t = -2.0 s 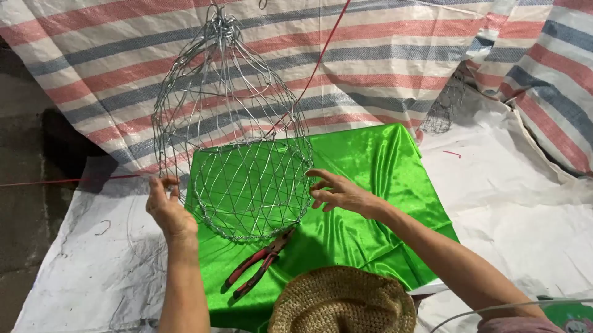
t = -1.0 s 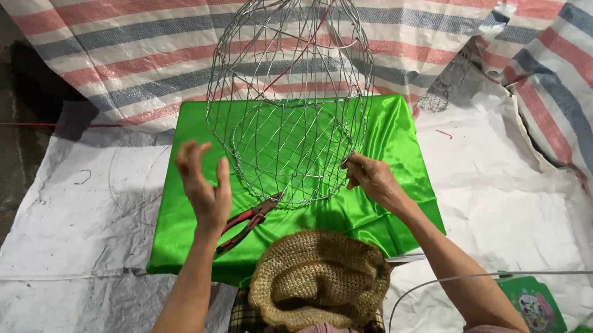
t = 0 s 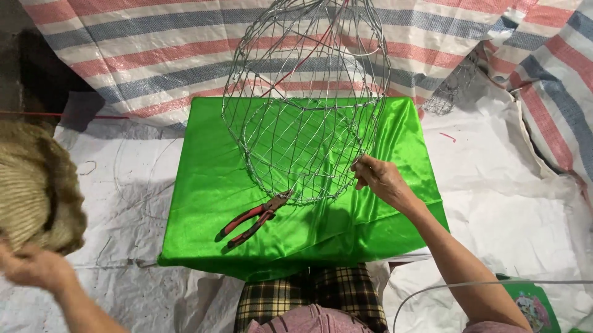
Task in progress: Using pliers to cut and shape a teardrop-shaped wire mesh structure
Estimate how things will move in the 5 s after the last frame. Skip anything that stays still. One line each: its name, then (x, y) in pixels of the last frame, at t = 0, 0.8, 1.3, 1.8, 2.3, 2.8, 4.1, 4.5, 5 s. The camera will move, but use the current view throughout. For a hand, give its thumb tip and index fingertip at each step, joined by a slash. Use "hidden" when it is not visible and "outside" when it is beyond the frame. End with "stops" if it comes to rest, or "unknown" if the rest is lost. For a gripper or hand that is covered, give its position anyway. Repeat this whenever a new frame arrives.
teardrop-shaped wire mesh cage: (307, 95) (301, 103) (312, 148) (312, 148) (312, 148) (312, 148) (321, 124) (315, 120) (314, 121)
red-handled pliers: (262, 213) (262, 213) (262, 213) (267, 212) (255, 220) (352, 190) (366, 187) (366, 165) (361, 156)
right hand: (359, 167)/(354, 169) (361, 172)/(355, 175) (518, 169)/(503, 166) unknown

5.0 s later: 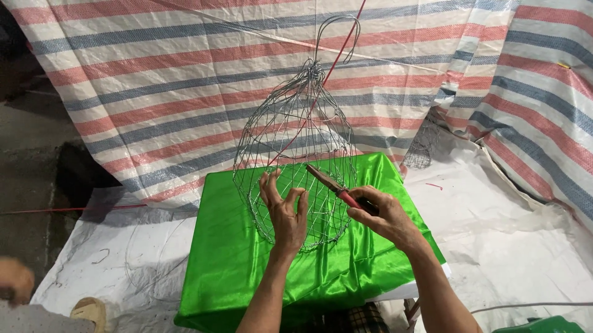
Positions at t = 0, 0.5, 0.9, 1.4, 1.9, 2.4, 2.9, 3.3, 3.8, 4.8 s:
red-handled pliers: (340, 191) (339, 191) (338, 189) (338, 190) (332, 197) (329, 202) (329, 212) (335, 214) (351, 202) (338, 201)
left hand: (306, 191)/(306, 195) (304, 191)/(306, 195) (304, 190)/(305, 195) (303, 190)/(305, 195) (305, 191)/(305, 196) (303, 190)/(303, 194) (305, 193)/(304, 193) (306, 194)/(303, 194) (308, 206)/(304, 201) (310, 204)/(308, 204)
right hand: (349, 214)/(350, 204) (348, 211)/(352, 193) (345, 208)/(347, 184) (345, 208)/(345, 187) (342, 218)/(340, 191) (336, 223)/(337, 196) (334, 226)/(338, 207) (347, 234)/(354, 231) (357, 221)/(365, 214) (345, 224)/(348, 200)

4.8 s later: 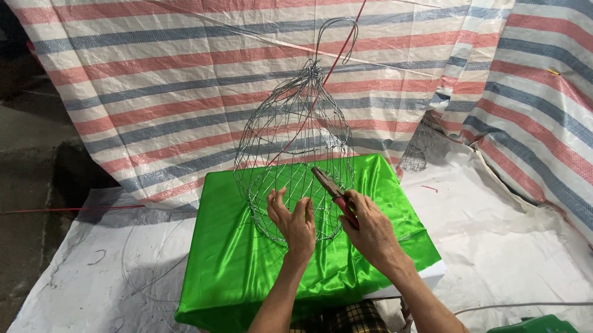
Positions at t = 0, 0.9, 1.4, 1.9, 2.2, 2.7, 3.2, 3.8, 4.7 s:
teardrop-shaped wire mesh cage: (295, 157) (295, 159) (298, 156) (293, 137) (288, 137) (300, 165) stops
red-handled pliers: (336, 196) (369, 203) (370, 206) (383, 208) (383, 214) (363, 235) (350, 225) (344, 225) (338, 224)
left hand: (308, 200)/(307, 201) (278, 186)/(275, 182) (246, 137)/(253, 152) (236, 126)/(239, 138) (247, 148)/(246, 145) (288, 180)/(285, 178) (309, 219)/(305, 214) (314, 219)/(312, 221) (312, 220)/(310, 223)
right hand: (343, 220)/(346, 196) (366, 220)/(369, 211) (369, 223)/(371, 215) (381, 225)/(381, 213) (381, 234)/(377, 219) (368, 252)/(359, 242) (356, 247)/(360, 229) (351, 243)/(357, 229) (343, 242)/(349, 232)

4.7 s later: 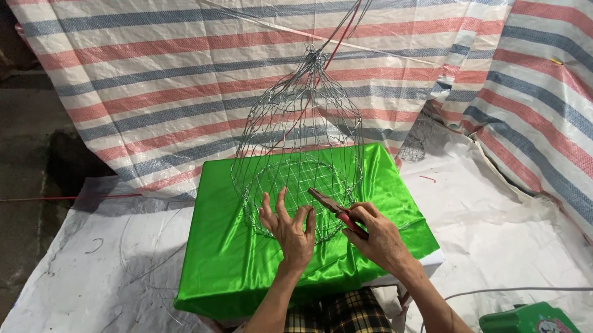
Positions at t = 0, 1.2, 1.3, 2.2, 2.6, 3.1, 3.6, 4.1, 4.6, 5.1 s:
red-handled pliers: (339, 213) (341, 215) (341, 215) (354, 189) (351, 184) (350, 183) (347, 183) (345, 185) (347, 183) (344, 191)
left hand: (313, 209)/(311, 211) (313, 210)/(310, 212) (312, 209)/(310, 212) (312, 209)/(309, 208) (315, 179)/(312, 180) (312, 183)/(311, 185) stops
right hand: (344, 231)/(350, 221) (347, 235)/(353, 224) (347, 237)/(353, 223) (355, 214)/(364, 200) (355, 207)/(363, 193) (356, 207)/(363, 193) (355, 205)/(361, 193) (353, 206)/(360, 194) (353, 208)/(359, 192) (348, 215)/(354, 199)

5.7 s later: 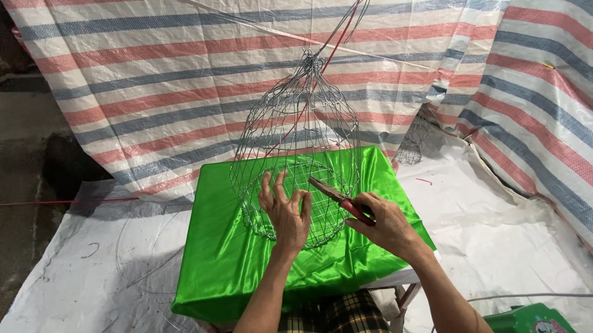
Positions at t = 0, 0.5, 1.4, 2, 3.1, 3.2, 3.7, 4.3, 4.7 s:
red-handled pliers: (343, 202) (345, 206) (339, 208) (339, 213) (337, 223) (337, 222) (341, 215) (340, 210) (343, 191)
left hand: (309, 192)/(306, 197) (309, 195)/(307, 199) (310, 195)/(306, 201) (309, 203)/(306, 206) (313, 210)/(306, 214) stops
right hand: (347, 223)/(353, 208) (350, 228)/(355, 212) (345, 230)/(350, 214) (345, 234)/(349, 218) (343, 243)/(350, 229) (342, 243)/(350, 229) (343, 238)/(350, 222) (343, 233)/(351, 216) (346, 214)/(354, 199)

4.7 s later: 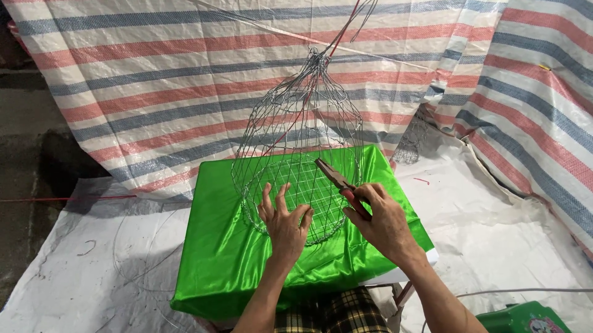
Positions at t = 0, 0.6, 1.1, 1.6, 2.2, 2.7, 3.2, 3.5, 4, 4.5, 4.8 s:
red-handled pliers: (345, 189) (343, 192) (341, 196) (334, 192) (329, 186) (331, 191) (334, 193) (335, 201) (331, 207) (329, 208) (327, 211)
left hand: (312, 209)/(308, 212) (311, 208)/(308, 210) (311, 207)/(308, 207) (302, 198)/(292, 190) (297, 197)/(301, 192) (299, 198)/(299, 196) (300, 200)/(300, 199) (298, 207)/(299, 207) (302, 206)/(299, 206) stops
right hand: (347, 212)/(356, 197) (344, 214)/(353, 200) (344, 220)/(354, 206) (339, 216)/(346, 201) (332, 209)/(338, 194) (335, 213)/(341, 198) (341, 215)/(344, 206) (340, 223)/(346, 208) (337, 229)/(342, 215) (341, 227)/(342, 217) (338, 230)/(342, 222)

